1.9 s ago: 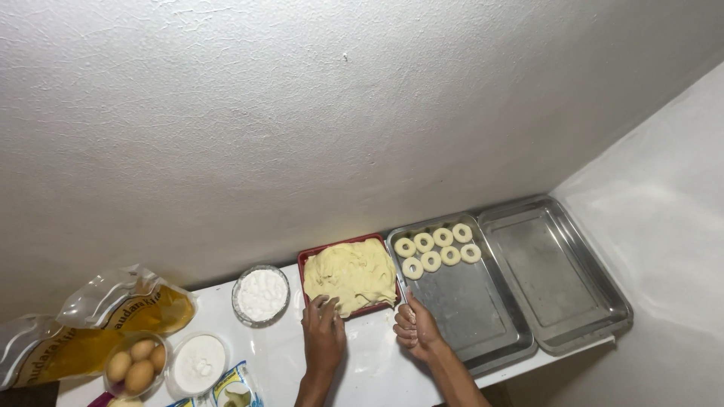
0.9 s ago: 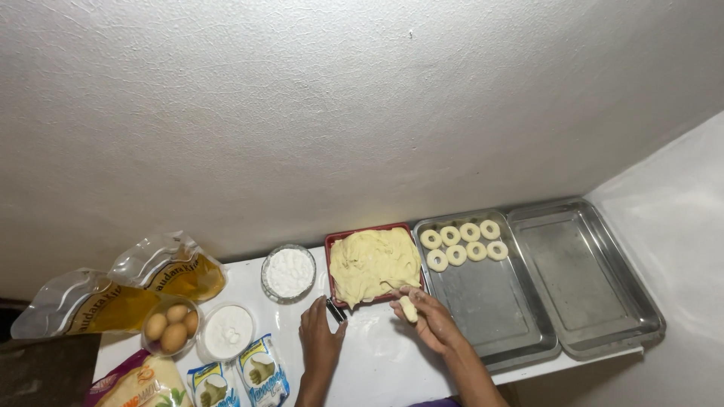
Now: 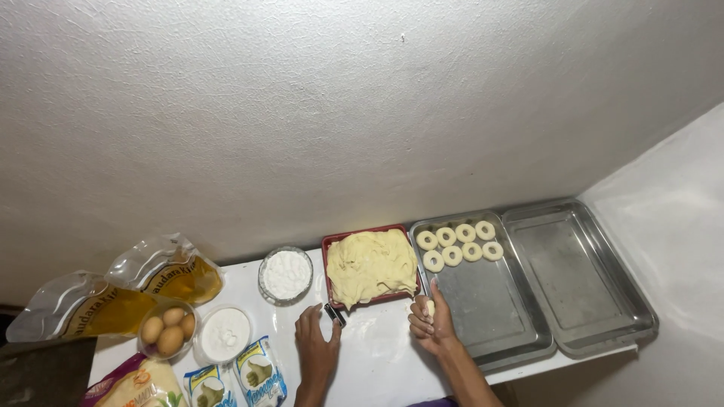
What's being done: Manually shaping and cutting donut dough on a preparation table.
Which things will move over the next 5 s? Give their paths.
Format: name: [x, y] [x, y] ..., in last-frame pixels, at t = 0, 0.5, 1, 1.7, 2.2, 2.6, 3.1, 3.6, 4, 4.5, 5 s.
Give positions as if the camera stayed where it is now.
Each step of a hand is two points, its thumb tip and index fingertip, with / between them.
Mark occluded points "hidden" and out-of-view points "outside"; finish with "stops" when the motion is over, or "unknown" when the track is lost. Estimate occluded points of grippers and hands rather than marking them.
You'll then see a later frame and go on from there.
small piece of dough: [429, 309] [422, 318] [420, 318] [401, 313] [372, 326] [366, 329] [376, 330] [390, 325] [402, 321] [421, 320] [412, 312]
left hand: [339, 324]/[320, 307] [344, 325]/[334, 307] [363, 321]/[363, 307] [376, 317]/[384, 308] [360, 305]/[374, 297] [357, 299]/[367, 324] [366, 302]/[384, 296] [367, 320]/[360, 294] [345, 324]/[330, 303] [346, 332]/[322, 302] [332, 334]/[316, 305]
right hand: [434, 281]/[431, 314] [419, 291]/[414, 309] [414, 292]/[412, 308] [404, 286]/[409, 315] [377, 314]/[365, 290] [417, 287]/[402, 280] [394, 299]/[385, 285] [368, 324]/[354, 325] [399, 295]/[405, 322] [418, 288]/[422, 312] [412, 292]/[410, 308]

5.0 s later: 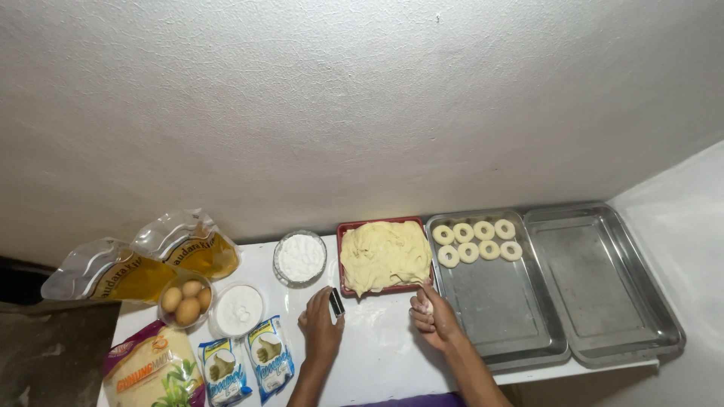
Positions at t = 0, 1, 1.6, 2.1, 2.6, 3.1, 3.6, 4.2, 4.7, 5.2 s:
small piece of dough: [424, 303] [436, 311] [441, 313] [452, 314] [457, 314] [461, 316] [439, 302] [436, 309] [424, 311] [417, 313]
left hand: [343, 319]/[328, 289] [359, 337]/[366, 315] [394, 349]/[398, 323] [420, 363]/[433, 342] [388, 352]/[398, 329] [420, 362]/[436, 347] [363, 361]/[380, 347] [392, 366]/[400, 355] [376, 358]/[373, 356] [355, 320]/[358, 308]
right hand: [425, 283]/[422, 299] [433, 288]/[428, 291] [441, 286]/[437, 293] [454, 288]/[451, 296] [459, 289]/[456, 297] [465, 290]/[461, 298] [442, 283]/[430, 283] [432, 286]/[436, 301] [426, 285]/[425, 307] [427, 282]/[431, 312]

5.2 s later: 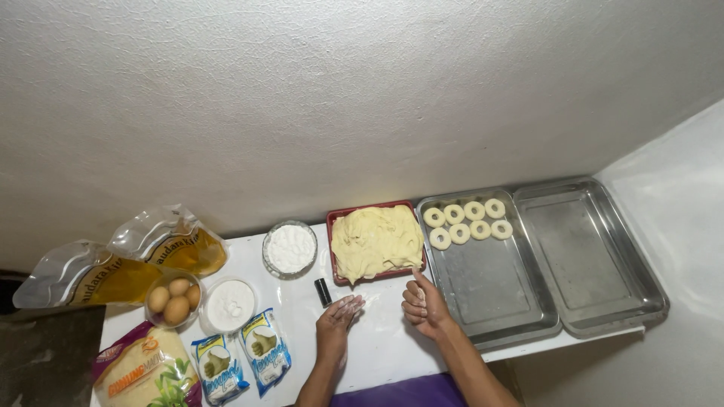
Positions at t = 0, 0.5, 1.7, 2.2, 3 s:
left hand: [350, 307]/[352, 296] [355, 305]/[360, 296] [326, 309]/[336, 318] [326, 307]/[336, 318] [340, 311]/[341, 328]
right hand: [421, 267]/[425, 297] [402, 269]/[395, 286] [408, 271]/[411, 296] [405, 271]/[405, 292] [407, 271]/[418, 292]

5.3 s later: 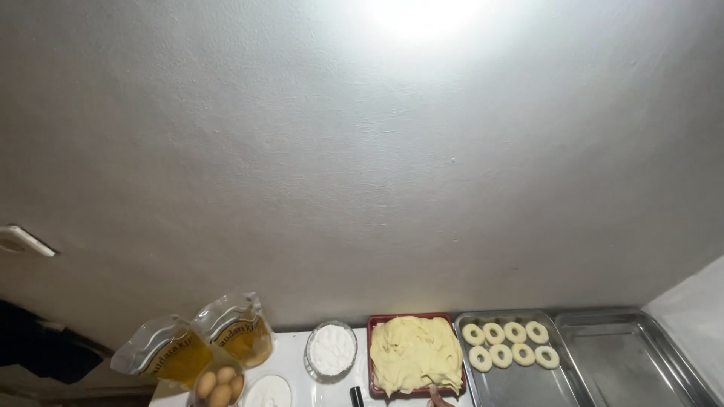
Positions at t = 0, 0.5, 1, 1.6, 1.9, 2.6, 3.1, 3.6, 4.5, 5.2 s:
small piece of dough: hidden hidden outside outside outside [434, 403] [435, 400] [400, 401] hidden hidden

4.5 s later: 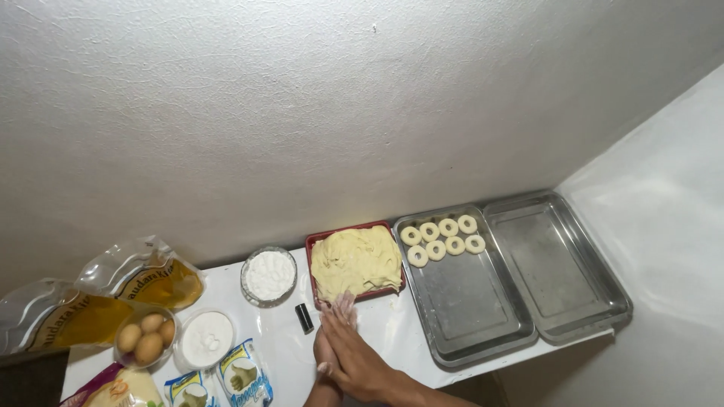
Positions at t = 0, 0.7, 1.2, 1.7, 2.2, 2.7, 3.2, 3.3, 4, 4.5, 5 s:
left hand: [324, 312]/[340, 295] [337, 317]/[348, 303] [329, 320]/[340, 299] [335, 320]/[343, 298] [345, 314]/[356, 298] [334, 314]/[349, 291] [336, 313]/[352, 293] [346, 316]/[359, 300] [338, 319]/[355, 308] [332, 309]/[348, 289] [339, 316]/[343, 292]
right hand: [320, 357]/[325, 314] [329, 322]/[333, 287] [321, 339]/[323, 300] [323, 335]/[326, 295] [362, 271]/[347, 267] [322, 343]/[324, 300] [327, 343]/[331, 294] [340, 305]/[344, 268] [326, 326]/[333, 281] [331, 334]/[328, 295] [331, 320]/[336, 285]

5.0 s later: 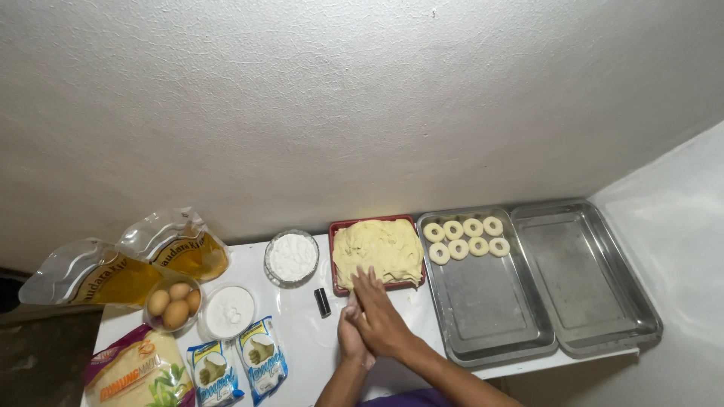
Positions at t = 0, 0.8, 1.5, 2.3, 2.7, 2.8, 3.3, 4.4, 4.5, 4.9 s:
small piece of dough: hidden hidden hidden hidden [363, 319] [366, 319] hidden hidden [371, 327] [381, 313]
left hand: [357, 305]/[362, 282] [350, 299]/[364, 284] [358, 302]/[366, 283] [342, 294]/[358, 277] [350, 292]/[364, 273] [356, 296]/[369, 279] [350, 299]/[364, 284] [354, 308]/[381, 292] [346, 303]/[375, 287] [364, 303]/[380, 286]
right hand: [351, 308]/[356, 274] [344, 331]/[351, 288] [356, 296]/[364, 265] [349, 358]/[347, 309] [377, 307]/[376, 278] [366, 317]/[369, 279] [346, 357]/[351, 308] [361, 307]/[376, 265] [356, 329]/[367, 283] [369, 293]/[378, 257]

